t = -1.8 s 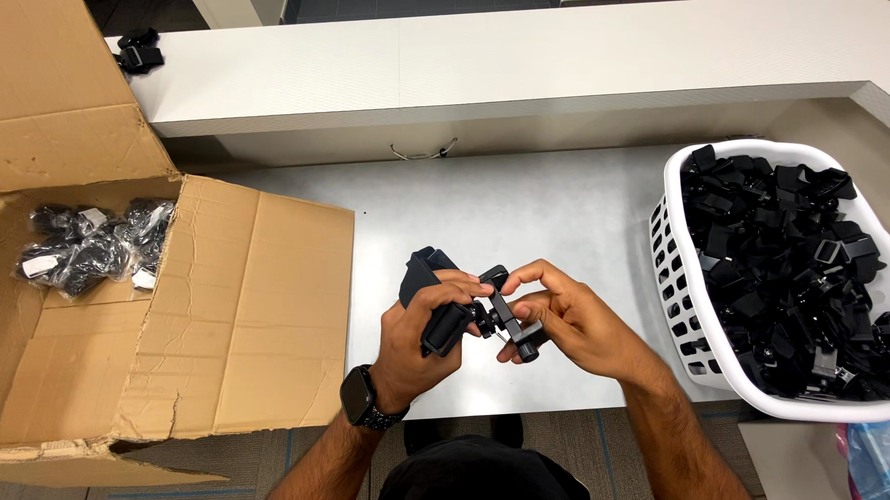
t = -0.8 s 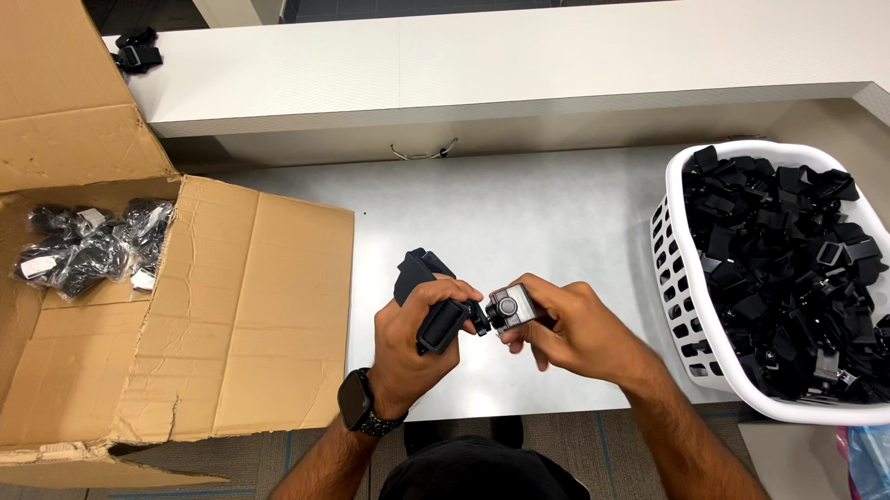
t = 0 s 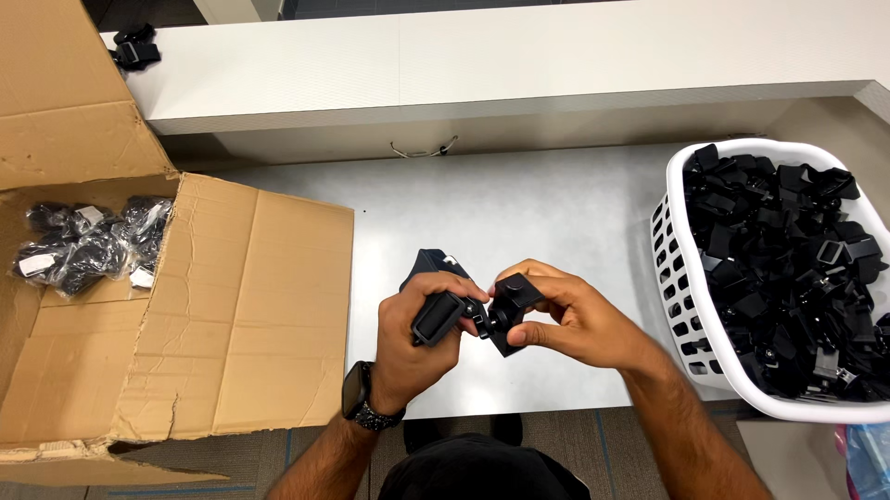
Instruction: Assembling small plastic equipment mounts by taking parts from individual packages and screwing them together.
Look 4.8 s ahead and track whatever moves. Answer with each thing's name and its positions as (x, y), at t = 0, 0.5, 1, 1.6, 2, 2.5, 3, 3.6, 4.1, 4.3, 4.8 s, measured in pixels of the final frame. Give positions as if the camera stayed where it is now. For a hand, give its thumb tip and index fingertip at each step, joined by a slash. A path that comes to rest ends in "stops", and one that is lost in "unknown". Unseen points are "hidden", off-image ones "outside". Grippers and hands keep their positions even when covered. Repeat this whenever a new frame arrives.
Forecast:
black head strap with mount base: (439, 307) (446, 309) (448, 309) (453, 306) (448, 296) (451, 302) (453, 305) (451, 325) (447, 324) stops
black phone clamp: (510, 312) (528, 322) (523, 324) (520, 317) (521, 317) (513, 319) (517, 332) (548, 320) (559, 294) (545, 296) (535, 290)
left hand: (472, 309)/(469, 298) (480, 307)/(457, 282) (486, 311)/(465, 285) (490, 310)/(470, 283) (489, 306)/(470, 285) (470, 314)/(487, 294) (491, 319)/(510, 317) (473, 330)/(456, 308) (475, 327)/(456, 303) (477, 322)/(457, 298) (479, 319)/(458, 294)
right hand: (495, 341)/(496, 329) (506, 338)/(510, 296) (506, 328)/(505, 306) (508, 318)/(509, 312) (507, 319)/(504, 302) (508, 336)/(500, 304) (515, 330)/(486, 326) (573, 332)/(526, 267) (577, 314)/(565, 258) (566, 310)/(555, 251) (551, 304)/(544, 256)

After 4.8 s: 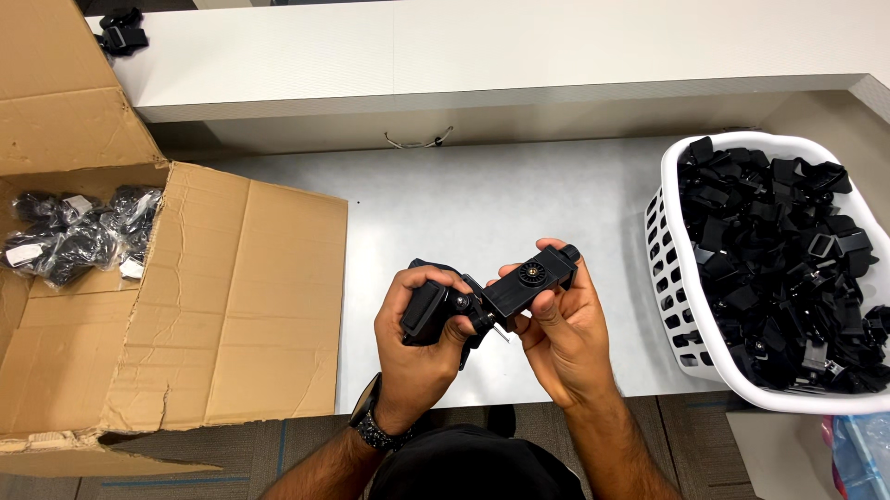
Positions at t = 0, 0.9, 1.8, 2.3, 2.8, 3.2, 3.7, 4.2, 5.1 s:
black phone clamp: (530, 282) (530, 288) (523, 286) (543, 289) (521, 282) (532, 282) (510, 280) (517, 280) (523, 300)
left hand: (473, 311)/(451, 285) (459, 306)/(457, 289) (455, 299)/(446, 286) (459, 310)/(465, 295) (445, 304)/(460, 296) (467, 309)/(475, 312) (441, 303)/(444, 287) (466, 298)/(459, 293) (474, 299)/(454, 278)
right hand: (545, 296)/(539, 248) (521, 298)/(543, 267) (513, 310)/(505, 268) (490, 302)/(497, 288) (507, 301)/(476, 252) (489, 297)/(498, 301) (523, 293)/(486, 256) (502, 308)/(501, 303) (525, 329)/(596, 222)

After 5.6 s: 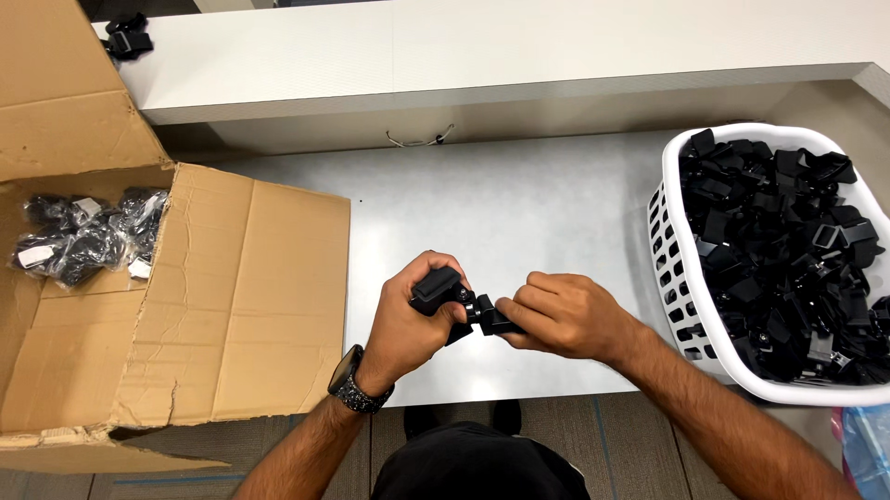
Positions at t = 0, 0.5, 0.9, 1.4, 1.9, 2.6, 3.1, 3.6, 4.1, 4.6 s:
black head strap with mount base: (441, 293) (447, 293) (452, 297) (459, 282) (478, 323) (513, 341) (544, 303) (553, 297) (647, 318) (746, 324)
black phone clamp: (505, 318) (514, 320) (513, 325) (523, 308) (524, 264) (599, 285) (642, 309) (657, 309) (720, 334) (821, 332)
left hand: (479, 306)/(461, 280) (464, 301)/(474, 287) (466, 305)/(486, 289) (479, 298)/(490, 276) (487, 296)/(484, 270) (531, 348)/(528, 316) (488, 303)/(521, 253) (474, 258)/(534, 252) (656, 308)/(652, 284) (680, 377)/(690, 345)
right hand: (495, 327)/(500, 307) (496, 328)/(508, 338) (498, 330)/(506, 348) (514, 301)/(517, 314) (525, 293)/(527, 265) (570, 285)/(559, 281) (612, 282)/(601, 281) (631, 283)/(627, 279) (673, 332)/(678, 315) (749, 326)/(799, 318)

